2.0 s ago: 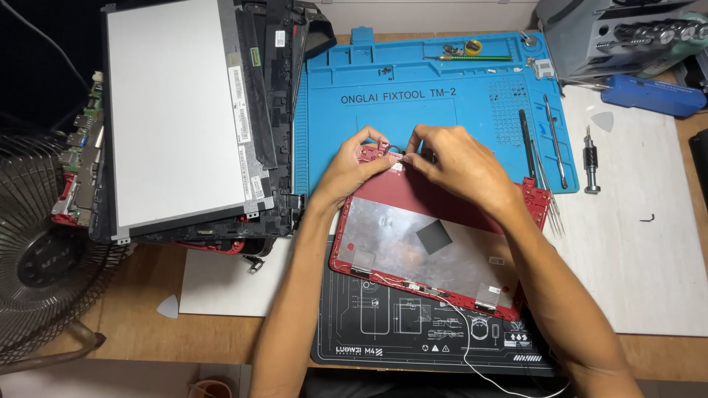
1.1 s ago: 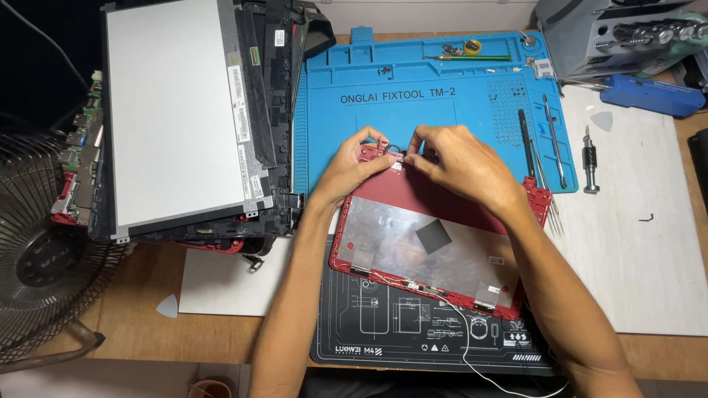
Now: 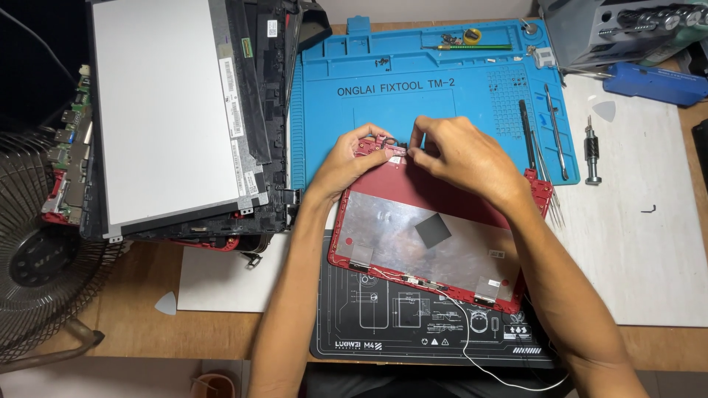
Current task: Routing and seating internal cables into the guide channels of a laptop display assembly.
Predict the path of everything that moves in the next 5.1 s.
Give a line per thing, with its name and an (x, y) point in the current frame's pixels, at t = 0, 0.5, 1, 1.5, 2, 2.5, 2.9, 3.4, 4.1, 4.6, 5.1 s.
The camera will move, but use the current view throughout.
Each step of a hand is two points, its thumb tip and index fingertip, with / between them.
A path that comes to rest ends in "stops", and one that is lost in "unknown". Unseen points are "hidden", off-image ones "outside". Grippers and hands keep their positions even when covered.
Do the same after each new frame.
left hand: (392, 155)/(394, 138) (387, 158)/(389, 143) (380, 161)/(392, 147) (381, 160)/(391, 148) (380, 165)/(390, 150) (383, 159)/(388, 148) (393, 160)/(386, 147) (393, 162)/(380, 147) (396, 164)/(402, 170) (406, 177)/(411, 178) (407, 186)/(423, 177)
right hand: (414, 161)/(419, 153) (412, 156)/(411, 157) (416, 165)/(417, 162) (413, 164)/(417, 161) (414, 166)/(416, 162) (413, 167)/(416, 163) (429, 166)/(424, 158) (432, 163)/(425, 155) (429, 171)/(425, 167) (439, 178)/(428, 173) (446, 173)/(446, 165)

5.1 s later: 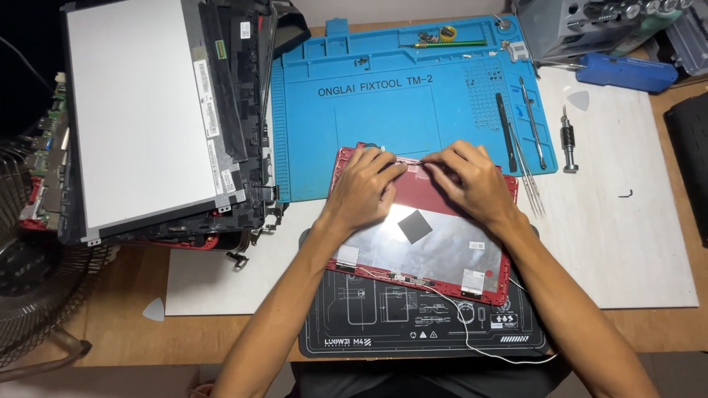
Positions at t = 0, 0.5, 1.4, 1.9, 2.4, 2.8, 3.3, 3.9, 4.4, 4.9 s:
left hand: (388, 181)/(403, 172) (391, 181)/(405, 174) (396, 182)/(410, 170) (403, 187)/(417, 172) (409, 191)/(420, 173) (404, 185)/(418, 171) (404, 184)/(419, 169) (412, 183)/(427, 167) (412, 184)/(426, 167) (413, 185)/(434, 169)
right hand: (426, 167)/(425, 160) (432, 163)/(430, 157) (430, 166)/(429, 162) (435, 169)/(430, 164) (433, 164)/(432, 159) (435, 163)/(436, 159) (434, 168)/(434, 164) (447, 168)/(449, 172) (450, 168)/(448, 162) (450, 172)/(452, 164)

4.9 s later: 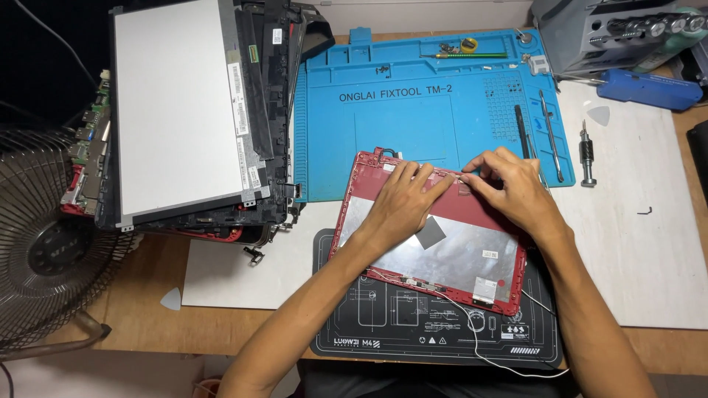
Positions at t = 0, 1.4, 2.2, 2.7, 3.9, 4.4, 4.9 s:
red laptop display lid: (433, 227) (429, 236) (458, 236) (445, 175) (432, 138) stops
white antenna wire: (477, 347) (477, 347) (370, 328) (370, 296) (387, 289) stops
left hand: (429, 192)/(451, 176) (409, 306)/(400, 296) (393, 220)/(401, 196) (383, 169)/(388, 150) (373, 151)/(374, 134) (378, 151)/(377, 135) (383, 166)/(377, 136)
right hand: (466, 180)/(468, 173) (467, 175)/(470, 182) (571, 157)/(563, 136) (552, 143)/(563, 127) (503, 168)/(498, 169) (498, 172)/(494, 171) (491, 171)/(487, 170)

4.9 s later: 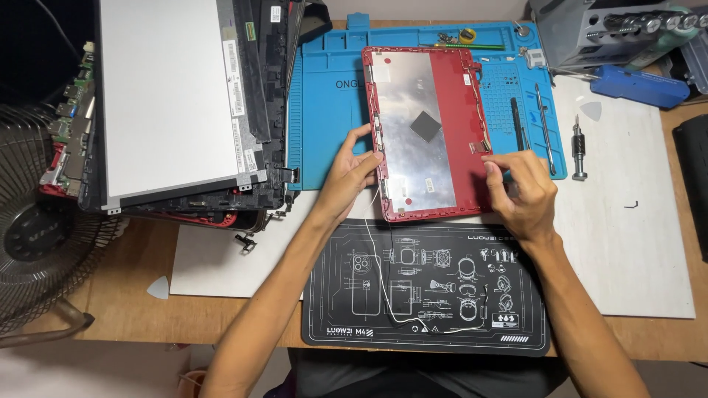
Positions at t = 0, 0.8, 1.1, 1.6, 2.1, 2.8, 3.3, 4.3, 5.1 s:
red laptop display lid: (431, 132) (435, 135) (437, 135) (436, 135) (437, 136) (438, 136) (438, 137) (441, 135) (428, 111)
white antenna wire: (382, 280) (388, 285) (397, 285) (389, 284) (401, 285) (427, 282) (426, 284) (429, 285) (426, 279)
left hand: (381, 156)/(376, 125) (383, 161)/(378, 129) (379, 162)/(378, 132) (379, 172)/(376, 134) (380, 173)/(379, 135) (393, 177)/(385, 134) (394, 180)/(385, 135) (393, 175)/(388, 137) (394, 164)/(381, 126)
right hand: (489, 163)/(486, 162) (371, 240)/(372, 217) (370, 238)/(382, 221) (372, 242)/(383, 226) (364, 245)/(397, 231) (407, 191)/(405, 187) (408, 192)/(403, 191) (399, 197)/(397, 194) (403, 189)/(400, 178)

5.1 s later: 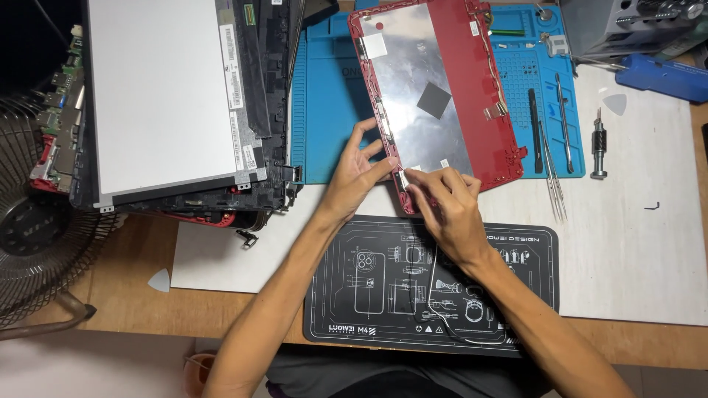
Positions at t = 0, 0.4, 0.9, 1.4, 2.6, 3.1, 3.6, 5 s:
red laptop display lid: (439, 103) (448, 104) (436, 95) (424, 93) (426, 103) stops
left hand: (401, 159)/(388, 118) (405, 163)/(391, 120) (396, 157)/(381, 115) (389, 152)/(371, 114) (396, 160)/(384, 123) (399, 161)/(383, 116) (401, 165)/(381, 114) (397, 167)/(377, 114)
right hand: (410, 186)/(406, 175) (422, 179)/(415, 172) (411, 191)/(404, 181) (407, 199)/(404, 190) (404, 202)/(405, 198) (402, 205)/(404, 200) (401, 207)/(392, 200) (410, 202)/(415, 202)

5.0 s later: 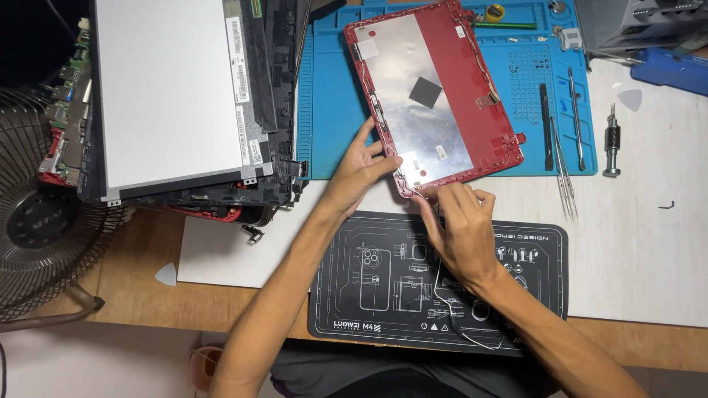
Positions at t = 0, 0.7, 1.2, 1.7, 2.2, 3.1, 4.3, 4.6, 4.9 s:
left hand: (405, 163)/(384, 109) (403, 178)/(379, 110) (400, 178)/(377, 111) (404, 173)/(377, 111) (387, 157)/(381, 114) (404, 173)/(379, 110) stops
right hand: (417, 199)/(423, 199) (425, 194)/(422, 190) (416, 199)/(408, 189) stops

